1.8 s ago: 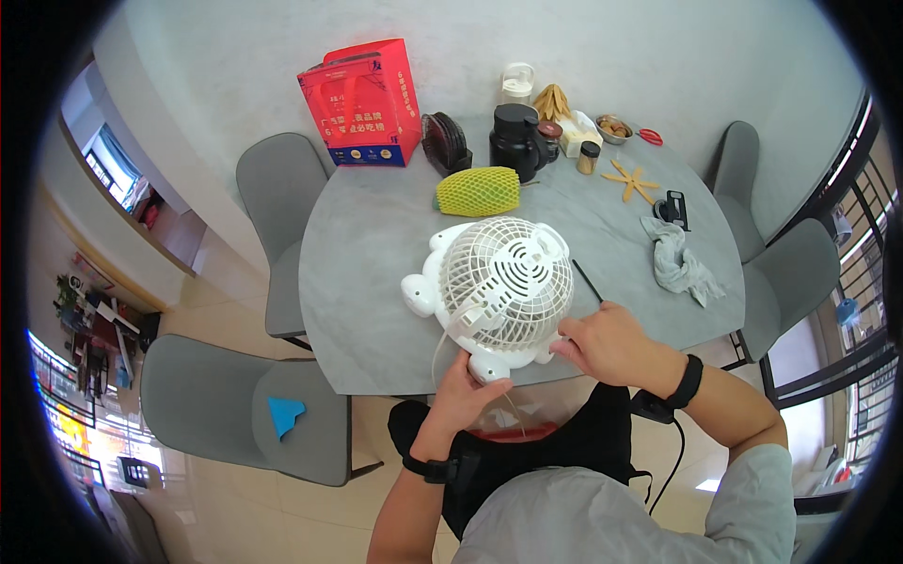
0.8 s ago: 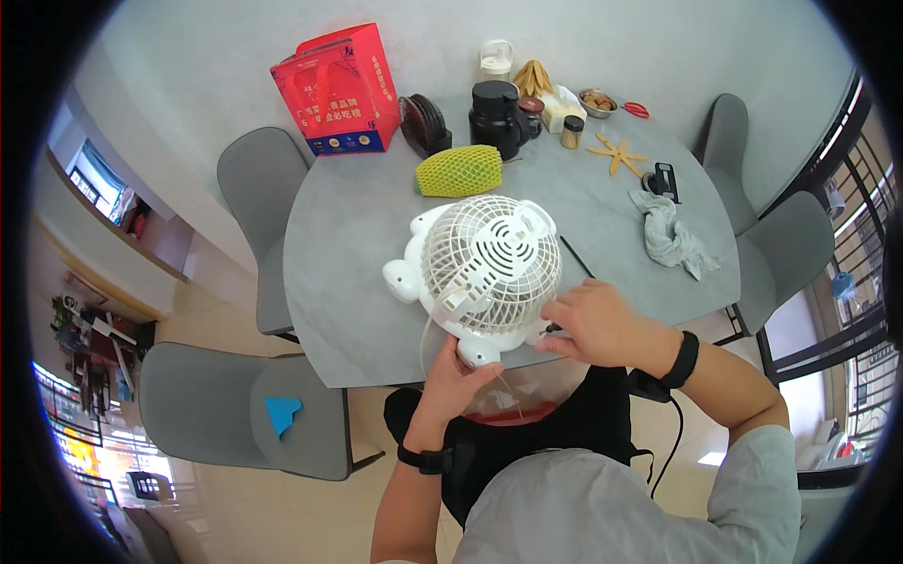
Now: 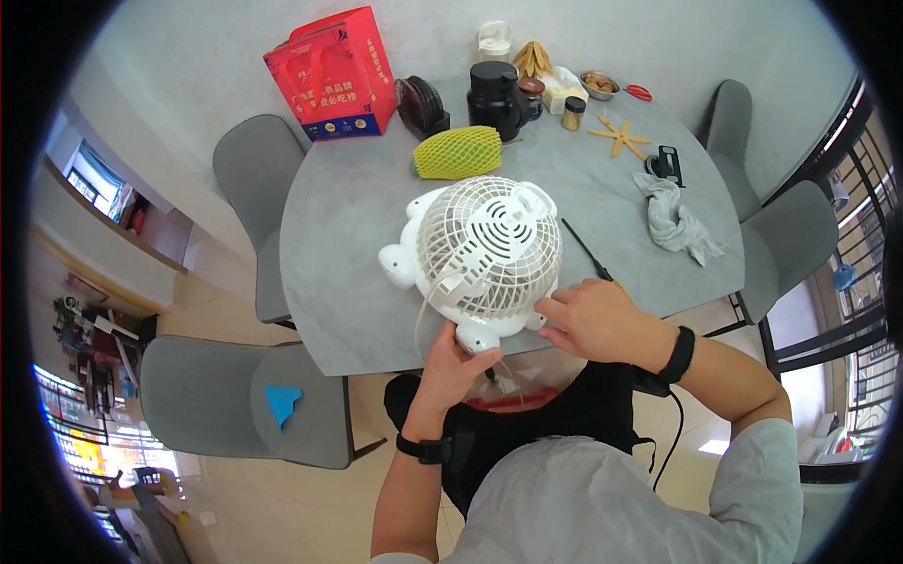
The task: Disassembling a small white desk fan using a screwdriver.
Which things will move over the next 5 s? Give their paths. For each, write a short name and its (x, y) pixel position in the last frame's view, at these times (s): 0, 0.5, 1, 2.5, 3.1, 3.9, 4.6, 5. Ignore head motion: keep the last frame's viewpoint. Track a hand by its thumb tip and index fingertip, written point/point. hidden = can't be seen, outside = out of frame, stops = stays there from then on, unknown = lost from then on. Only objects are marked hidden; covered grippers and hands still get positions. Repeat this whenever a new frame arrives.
white fan body with blades and rear cage: (483, 254) (469, 244) (448, 241) hidden hidden hidden hidden hidden
left hand: (499, 351)/(479, 309) (480, 328)/(470, 307) (462, 342)/(438, 321) (549, 352)/(561, 316) (533, 347)/(543, 312) (550, 307)/(561, 264) (541, 324)/(545, 288) (596, 334)/(600, 298)
right hand: (551, 334)/(555, 317) (569, 365)/(568, 353) (606, 401)/(608, 387) (510, 392)/(508, 394) (504, 398)/(501, 397) (500, 394)/(496, 395) (544, 364)/(539, 366) (605, 351)/(607, 345)

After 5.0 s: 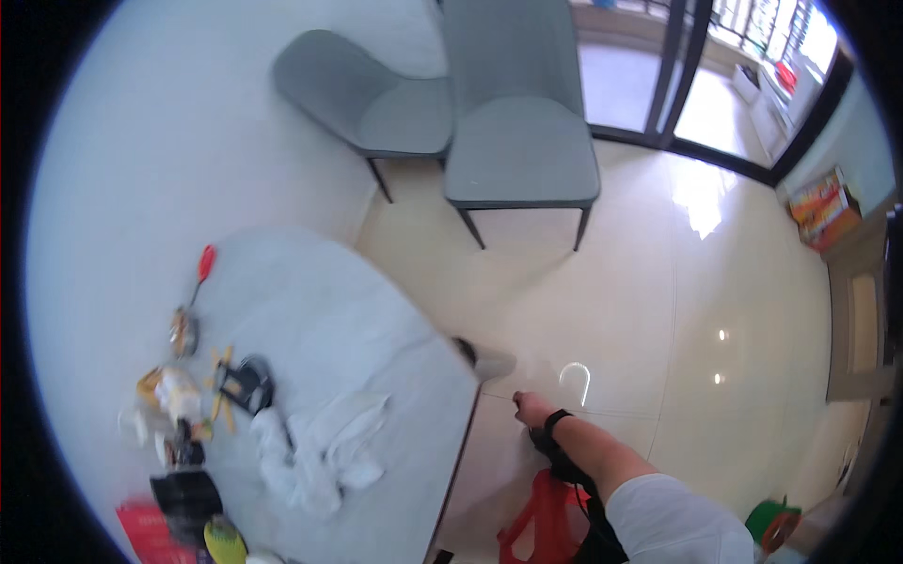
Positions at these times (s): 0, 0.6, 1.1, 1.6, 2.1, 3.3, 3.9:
small black screwdriver: hidden (623, 424) outside outside outside hidden hidden
right hand: (518, 409)/(514, 397) (621, 412)/(621, 398) outside outside outside outside outside

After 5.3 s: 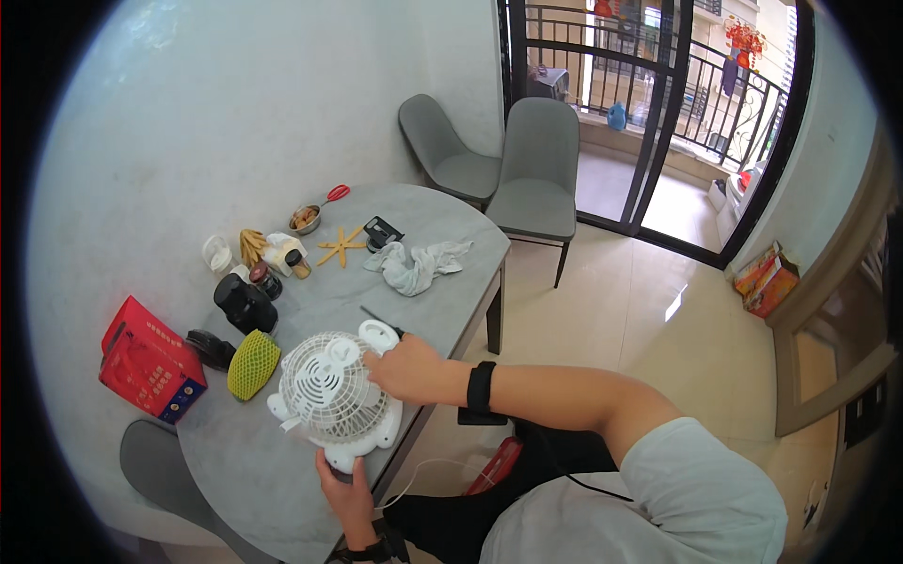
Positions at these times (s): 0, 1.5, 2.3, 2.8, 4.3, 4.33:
white fan body with blades and rear cage: (336, 392) (353, 351) stops
left hand: (359, 462)/(324, 448) (364, 427)/(333, 406) stops
right hand: (391, 385)/(381, 366) (408, 328)/(418, 319) (411, 341)/(409, 329) (427, 339)/(426, 326) (423, 336)/(425, 324) (418, 338)/(422, 326)

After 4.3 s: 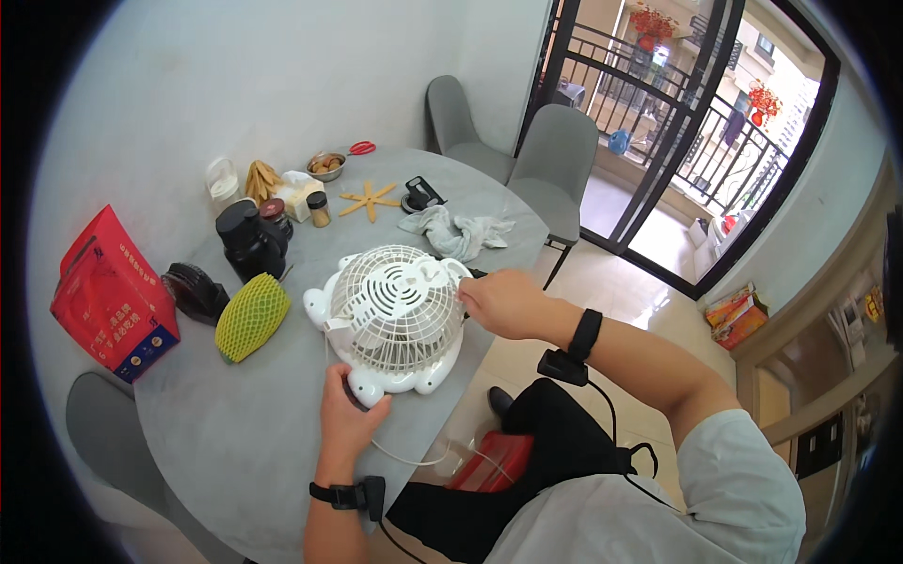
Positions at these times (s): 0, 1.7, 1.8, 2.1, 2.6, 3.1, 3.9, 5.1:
white fan body with blades and rear cage: (395, 313) (394, 311) (394, 311) (395, 312) (395, 310) (393, 311) (379, 309) (367, 309)
small black screwdriver: (467, 314) (471, 311) (472, 311) (473, 311) (477, 303) (475, 309) (488, 286) (453, 353)
left hand: (388, 399)/(353, 371) (389, 398)/(354, 371) (389, 398)/(354, 371) (389, 398)/(354, 372) (390, 397)/(355, 370) (389, 397)/(353, 369) (374, 387)/(341, 367) (379, 386)/(343, 378)
right hand: (471, 303)/(474, 291) (475, 305)/(469, 287) (474, 305)/(469, 287) (480, 308)/(478, 291) (469, 305)/(464, 289) (482, 302)/(482, 291) (489, 289)/(488, 288) (436, 350)/(435, 361)

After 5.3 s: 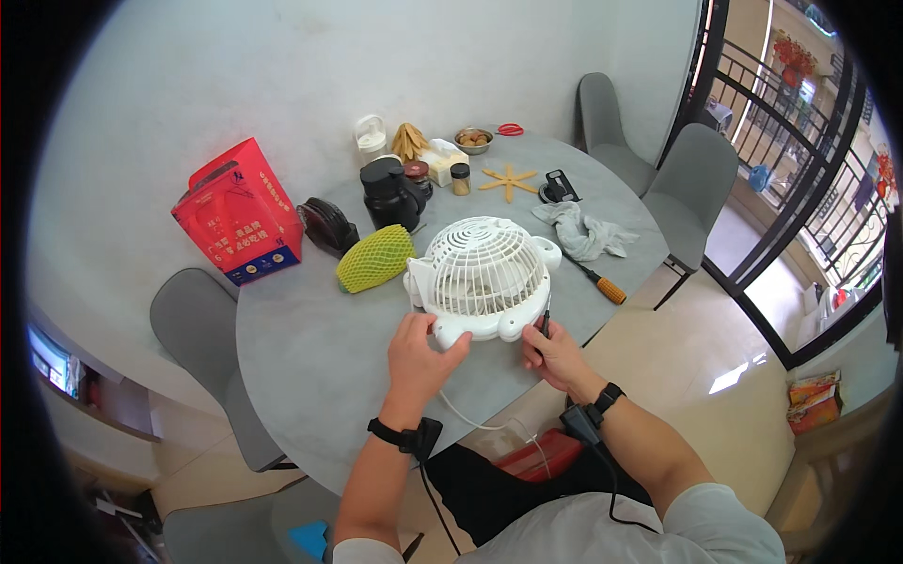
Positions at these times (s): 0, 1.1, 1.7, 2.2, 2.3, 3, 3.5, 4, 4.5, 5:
white fan body with blades and rear cage: (481, 271) (433, 232) (380, 269) (357, 293) (355, 301) (300, 308) (287, 376) (305, 371) (365, 335) (377, 344)
white fan front grille: (490, 326) (512, 298) (544, 257) (513, 240) (508, 238) (489, 235) stops
small black screwdriver: (543, 327) (563, 313) (598, 285) (580, 280) (576, 279) (551, 273) (513, 287) (467, 305) (414, 324) (415, 337)
left hand: (465, 338)/(438, 323) (384, 273)/(389, 281) (339, 336)/(363, 327) (347, 360)/(367, 349) (366, 365)/(376, 358) (314, 396)/(315, 379) (323, 460)/(319, 446) (345, 452)/(343, 440) (384, 417)/(384, 408) (401, 424)/(393, 426)
right hand: (525, 324)/(523, 332) (546, 324)/(544, 326) (587, 284)/(585, 286) (555, 256)/(558, 262) (549, 257)/(551, 263) (543, 266)/(538, 271) (400, 353)/(390, 345) (411, 324)/(398, 310) (396, 339)/(394, 327) (377, 343)/(392, 352)

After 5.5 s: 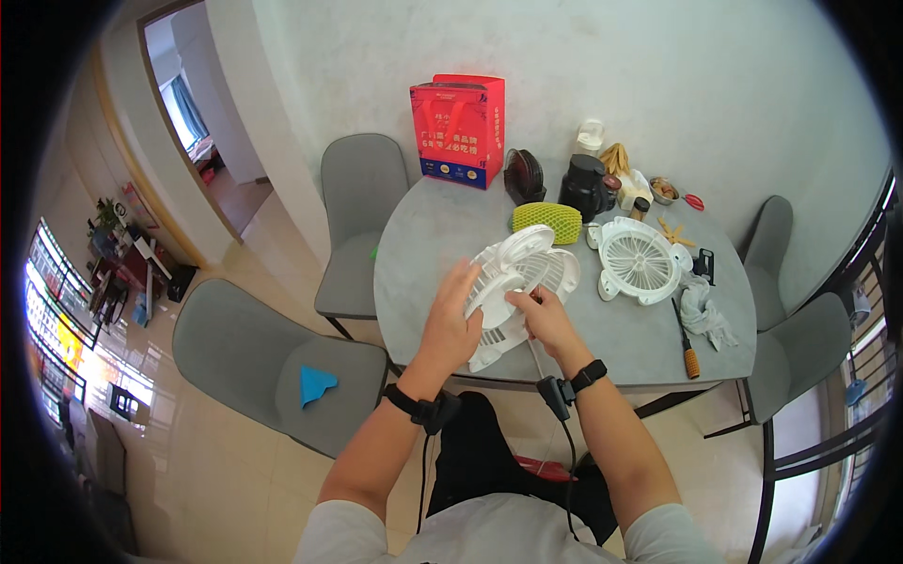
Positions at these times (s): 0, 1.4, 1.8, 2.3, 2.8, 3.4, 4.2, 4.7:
white fan body with blades and rear cage: (516, 286) (541, 292) (547, 294) (552, 297) (555, 298) (558, 302) (562, 298) (556, 293)
small black screwdriver: (536, 298) hidden hidden hidden (554, 307) (566, 323) (572, 330) (565, 309)
left hand: (479, 305)/(474, 266) (497, 311)/(506, 271) (503, 313)/(512, 274) (508, 316)/(518, 277) (508, 313)/(520, 275) (508, 319)/(524, 275) (513, 308)/(529, 270) (503, 303)/(518, 264)
right hand: (510, 293)/(518, 301) (533, 316)/(541, 303) (540, 319)/(544, 303) (544, 328)/(551, 310) (549, 319)/(550, 307) (558, 317)/(560, 312) (563, 315)/(565, 309) (552, 310)/(550, 299)

